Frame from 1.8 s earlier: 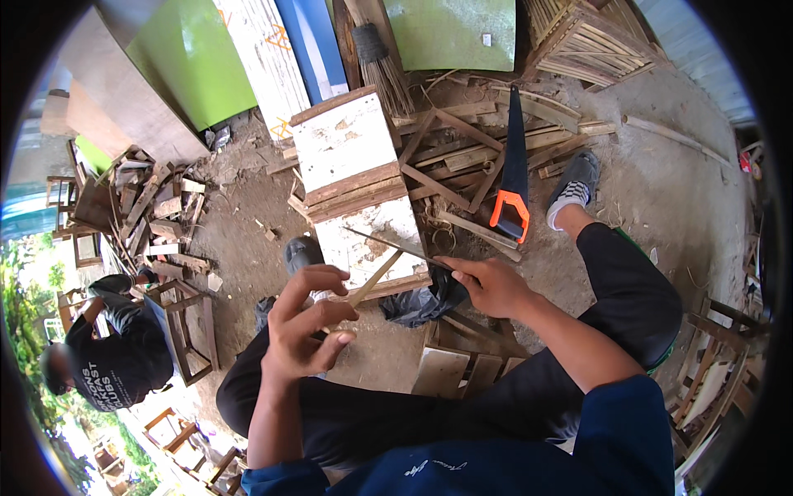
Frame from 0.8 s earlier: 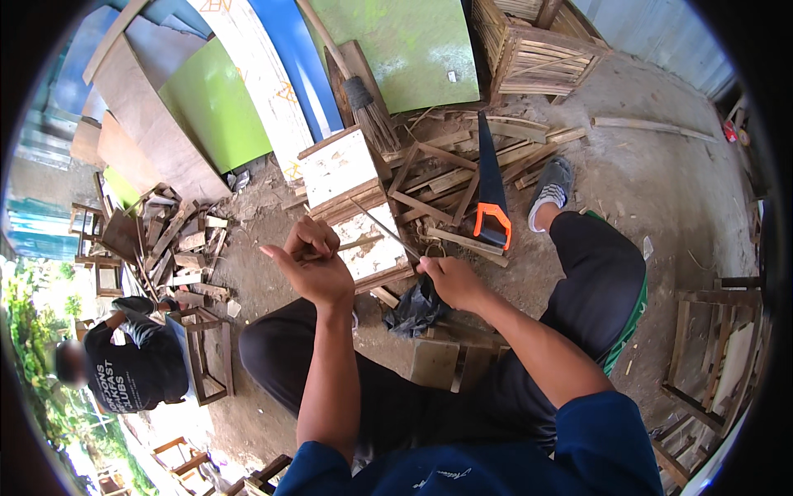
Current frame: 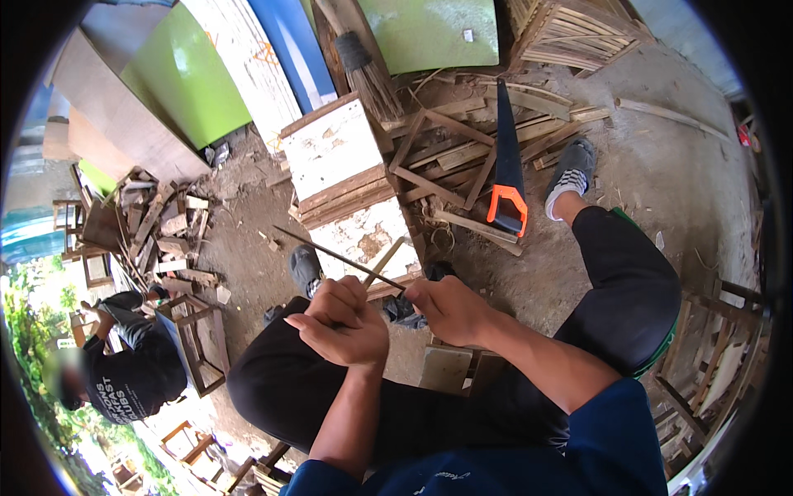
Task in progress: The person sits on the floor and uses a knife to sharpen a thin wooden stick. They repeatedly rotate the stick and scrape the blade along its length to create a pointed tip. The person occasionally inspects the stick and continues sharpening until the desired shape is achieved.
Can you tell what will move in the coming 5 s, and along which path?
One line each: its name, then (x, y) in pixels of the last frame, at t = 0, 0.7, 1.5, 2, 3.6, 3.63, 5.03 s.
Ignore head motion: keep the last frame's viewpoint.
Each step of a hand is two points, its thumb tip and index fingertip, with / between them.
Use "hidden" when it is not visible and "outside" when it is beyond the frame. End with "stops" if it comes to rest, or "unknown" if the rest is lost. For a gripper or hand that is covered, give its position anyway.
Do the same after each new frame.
long-bladed knife with wooden handle: (356, 265) (364, 287) (378, 278) (385, 284) (354, 291) (355, 292) hidden
thin wooden stick: (369, 279) (374, 255) (384, 260) (381, 260) (366, 277) stops
left hand: (282, 321)/(344, 333) (302, 334)/(371, 343) (351, 336)/(402, 343) (340, 336)/(397, 343) (275, 322)/(336, 350) (276, 323)/(338, 351) (294, 324)/(359, 344)
right hand: (413, 282)/(416, 297) (417, 301)/(431, 314) (431, 284)/(447, 301) (437, 281)/(450, 291) (407, 314)/(426, 324) (409, 311)/(425, 321) (413, 286)/(423, 301)

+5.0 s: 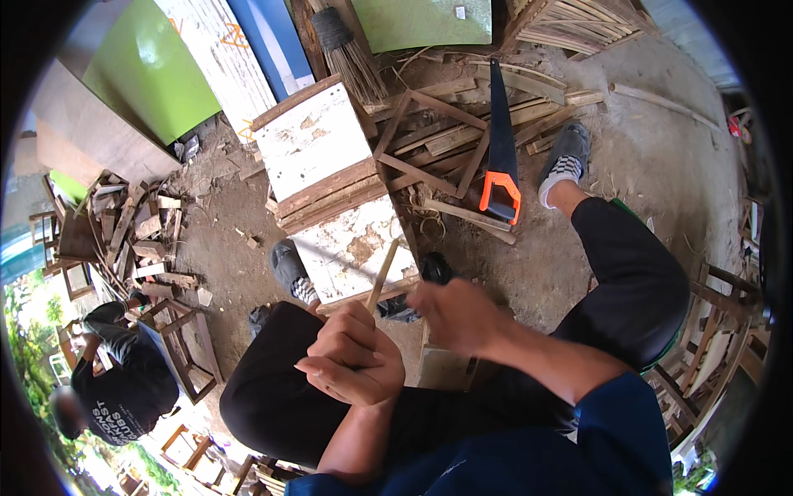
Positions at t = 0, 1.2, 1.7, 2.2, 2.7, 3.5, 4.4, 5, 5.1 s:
long-bladed knife with wooden handle: hidden hidden (378, 247) (369, 248) (365, 242) (364, 262) (351, 282) (354, 279) (384, 248)
thin wooden stick: (373, 301) (363, 303) (369, 302) (364, 313) (358, 311) (364, 312) stops
left hand: (294, 369)/(365, 374) (272, 364)/(354, 367) (285, 365)/(361, 367) (282, 352)/(346, 361) (275, 342)/(335, 357) (280, 348)/(345, 359) stops
right hand: (412, 295)/(422, 307) (425, 268)/(439, 285) (427, 267)/(437, 283) (418, 267)/(429, 284) (419, 270)/(433, 291) (415, 284)/(426, 298) (411, 296)/(420, 303) (415, 291)/(426, 298) (419, 279)/(431, 284)

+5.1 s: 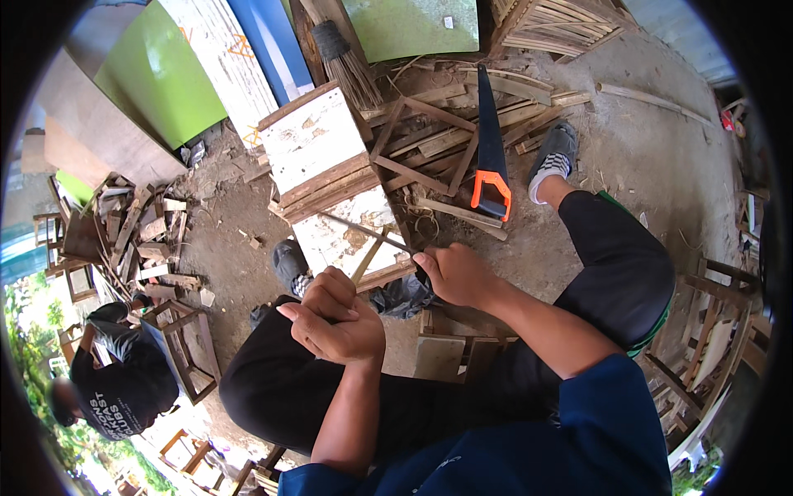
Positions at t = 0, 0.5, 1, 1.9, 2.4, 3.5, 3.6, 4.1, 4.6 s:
long-bladed knife with wooden handle: (378, 237) (367, 253) (375, 238) (572, 131) (612, 117) (470, 183) (450, 185) (379, 236) (370, 251)
thin wooden stick: (356, 277) (360, 275) (356, 278) (390, 267) (409, 226) (356, 275) (333, 287) (357, 280) (369, 273)
left hand: (277, 309)/(339, 329) (283, 312)/(347, 329) (281, 307)/(339, 327) (192, 276)/(247, 330) (218, 237)/(272, 257) (321, 334)/(342, 296) (315, 301)/(329, 281) (348, 322)/(356, 293) (328, 326)/(352, 340)
right hand: (410, 264)/(423, 272) (416, 258)/(434, 276) (421, 250)/(441, 268) (544, 212)/(534, 215) (559, 188)/(550, 180) (461, 207)/(451, 213) (452, 213)/(438, 212) (428, 272)/(412, 253) (429, 277)/(410, 256)

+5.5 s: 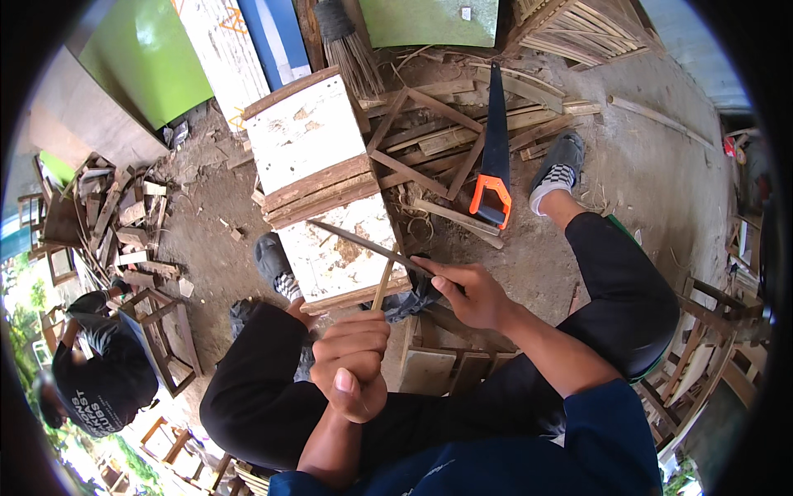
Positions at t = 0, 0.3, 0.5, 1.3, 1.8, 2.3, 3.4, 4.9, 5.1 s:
long-bladed knife with wooden handle: (382, 250) (378, 250) (384, 244) (371, 255) (358, 269) (360, 259) (354, 269) stops
thin wooden stick: (375, 305) (372, 304) (375, 304) (355, 313) (365, 316) (358, 314) (355, 308) (346, 310) (345, 305)
left hand: (349, 373)/(359, 373) (337, 372)/(348, 371) (341, 373)/(351, 370) (298, 376)/(344, 374) (334, 402)/(377, 375) (317, 402)/(367, 377) (325, 432)/(367, 350) (292, 420)/(347, 344) (287, 414)/(345, 342)
right hand: (430, 287)/(415, 264) (433, 281)/(418, 258) (435, 277)/(420, 254) (425, 282)/(409, 264) (416, 292)/(403, 275) (415, 289)/(400, 270) (415, 296)/(405, 286) (413, 301)/(407, 283) (416, 299)/(411, 281)

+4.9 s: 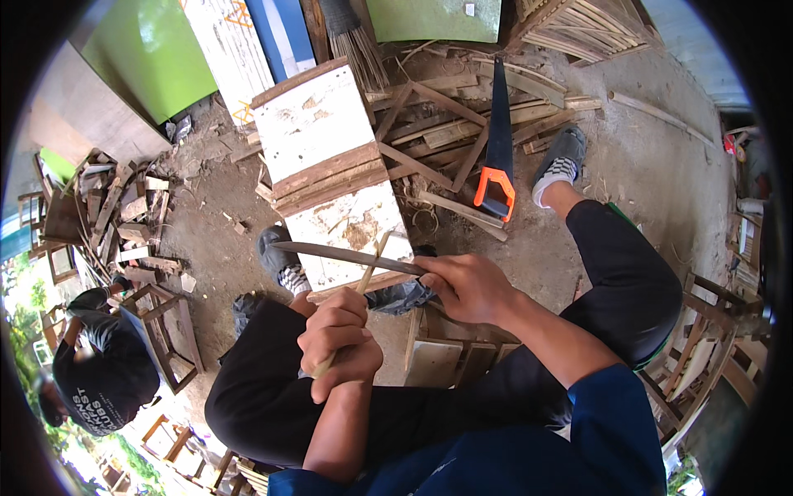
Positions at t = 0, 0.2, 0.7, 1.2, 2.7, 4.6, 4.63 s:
long-bladed knife with wooden handle: (364, 258) (365, 253) (380, 245) (385, 235) (387, 231) (578, 154) (574, 152)
thin wooden stick: (358, 294) (357, 289) (367, 286) (334, 283) (348, 289) (434, 107) (450, 102)
left hand: (302, 408)/(358, 330) (298, 402)/(356, 327) (325, 409)/(374, 326) (253, 359)/(322, 308) (282, 378)/(341, 314) (490, 197)/(491, 179) (489, 194)/(491, 178)
right hand: (422, 289)/(415, 271) (425, 286)/(419, 269) (434, 276)/(428, 264) (433, 264)/(431, 262) (434, 261)/(442, 269) (536, 246)/(515, 237) (537, 242)/(514, 235)

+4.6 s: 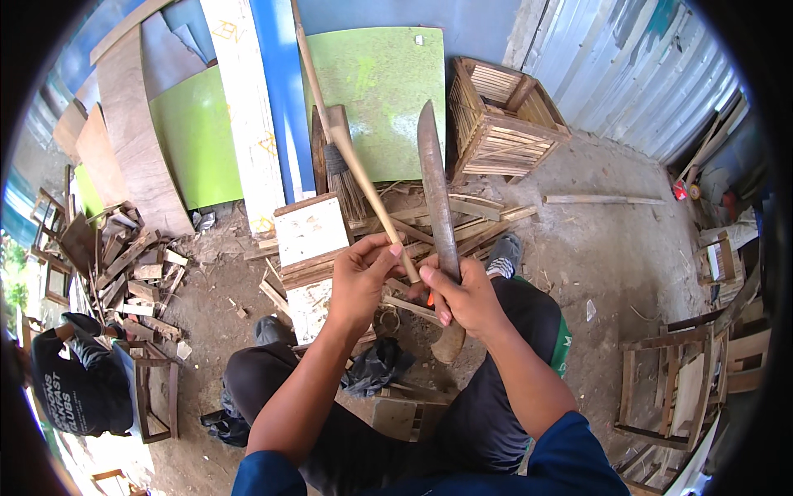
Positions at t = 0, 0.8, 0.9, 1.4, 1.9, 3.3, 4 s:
long-bladed knife with wooden handle: (441, 217) (511, 221) (514, 222) (487, 233) (398, 306) (338, 313) (319, 318)
thin wooden stick: (375, 202) (449, 238) (447, 239) (383, 232) (313, 287) (316, 311) (317, 320)
left hand: (395, 243)/(401, 240) (407, 255)/(417, 264) (406, 257)/(413, 257) (323, 233)/(351, 228) (248, 259)/(278, 295) (245, 285)/(290, 295) (263, 306)/(292, 322)
right hand: (426, 267)/(419, 272) (496, 208)/(485, 216) (497, 208)/(490, 218) (465, 225)/(461, 232) (387, 305)/(381, 308) (372, 335)/(368, 347) (359, 346)/(353, 344)

